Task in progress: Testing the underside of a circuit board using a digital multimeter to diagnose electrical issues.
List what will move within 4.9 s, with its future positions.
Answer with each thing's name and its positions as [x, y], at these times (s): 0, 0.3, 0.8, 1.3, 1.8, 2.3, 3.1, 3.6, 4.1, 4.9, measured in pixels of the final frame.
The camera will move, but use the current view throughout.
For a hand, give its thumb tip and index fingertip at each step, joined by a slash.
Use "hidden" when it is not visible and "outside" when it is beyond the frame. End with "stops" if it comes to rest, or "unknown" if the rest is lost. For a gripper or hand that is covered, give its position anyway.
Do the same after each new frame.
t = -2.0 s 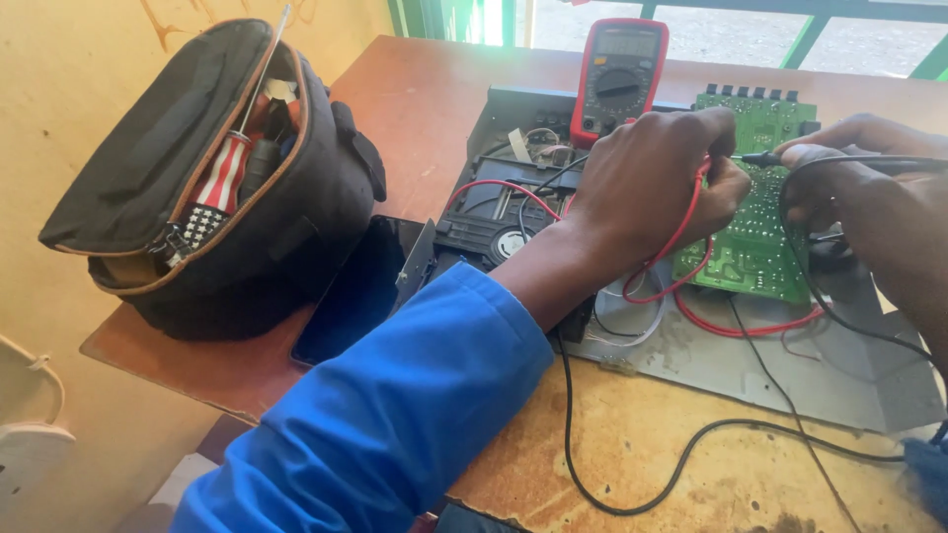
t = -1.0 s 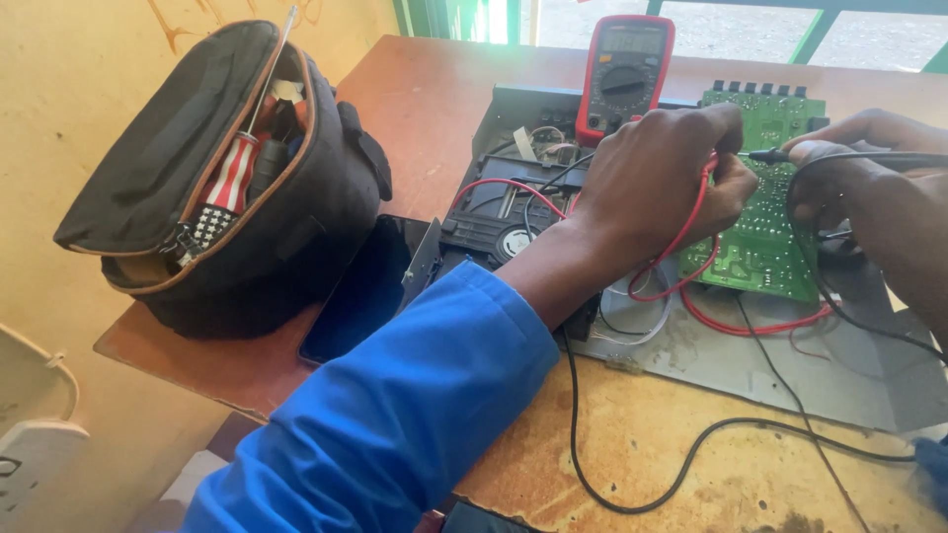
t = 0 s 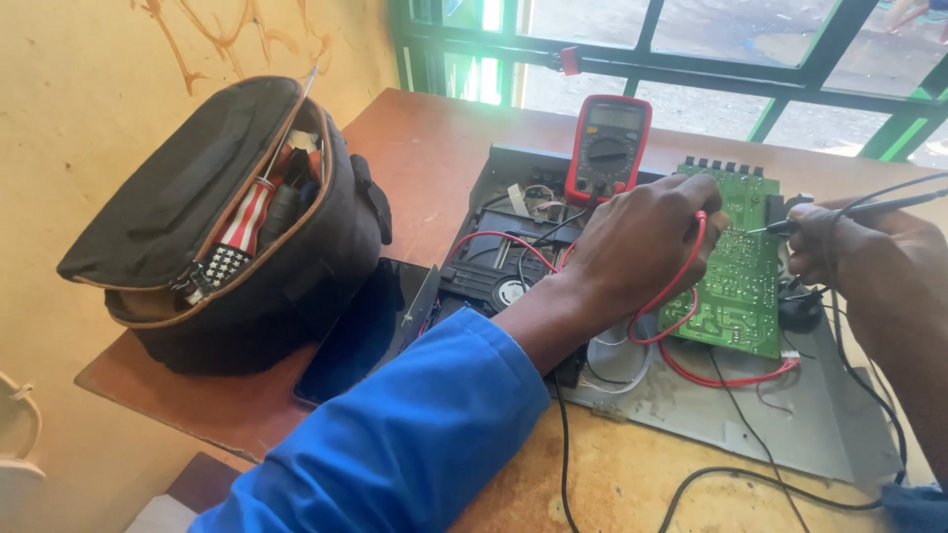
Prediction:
red multimeter probe: [701, 219] [716, 236] stops
left hand: [720, 219]/[708, 222] [741, 239]/[740, 230] stops
right hand: [799, 212]/[797, 221] [790, 214]/[789, 220] [802, 207]/[796, 214] [804, 212]/[782, 219] [806, 211]/[774, 222] [801, 210]/[773, 223] [801, 210]/[773, 223] [799, 211]/[773, 224] [798, 209]/[772, 217] [799, 207]/[770, 217]

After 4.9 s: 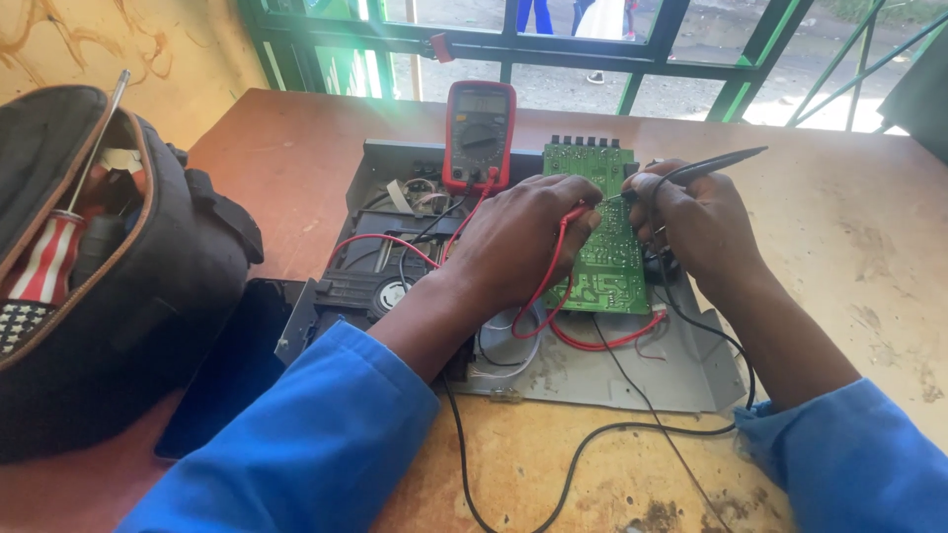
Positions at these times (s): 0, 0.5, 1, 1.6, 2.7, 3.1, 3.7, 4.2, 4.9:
black multimeter probe: [673, 178] [673, 177] [676, 177] [678, 180] [677, 180] [678, 179] [682, 197] stops

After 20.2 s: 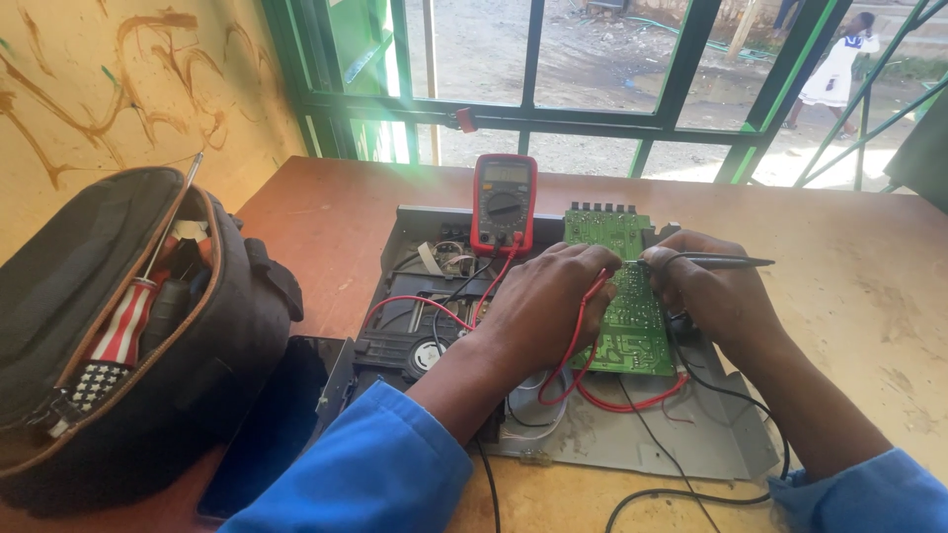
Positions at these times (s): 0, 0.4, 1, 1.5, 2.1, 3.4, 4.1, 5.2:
red multimeter probe: [597, 283] [597, 283] [598, 282] [599, 281] [600, 283] [586, 252] [578, 251] [574, 252]
black multimeter probe: [698, 262] [697, 261] [698, 262] [698, 261] [698, 260] [648, 237] stops
left hand: [606, 291]/[618, 273] [608, 290]/[619, 273] [607, 291]/[618, 272] [604, 290]/[618, 273] [623, 288]/[620, 273] [593, 263]/[595, 228] [586, 259]/[586, 223] [583, 260]/[586, 222]
right hand: [655, 253]/[643, 268] [654, 252]/[643, 268] [657, 253]/[642, 268] [656, 252]/[642, 266] [656, 253]/[644, 266] [655, 231]/[639, 223] [643, 235]/[633, 225] [644, 237]/[631, 226]

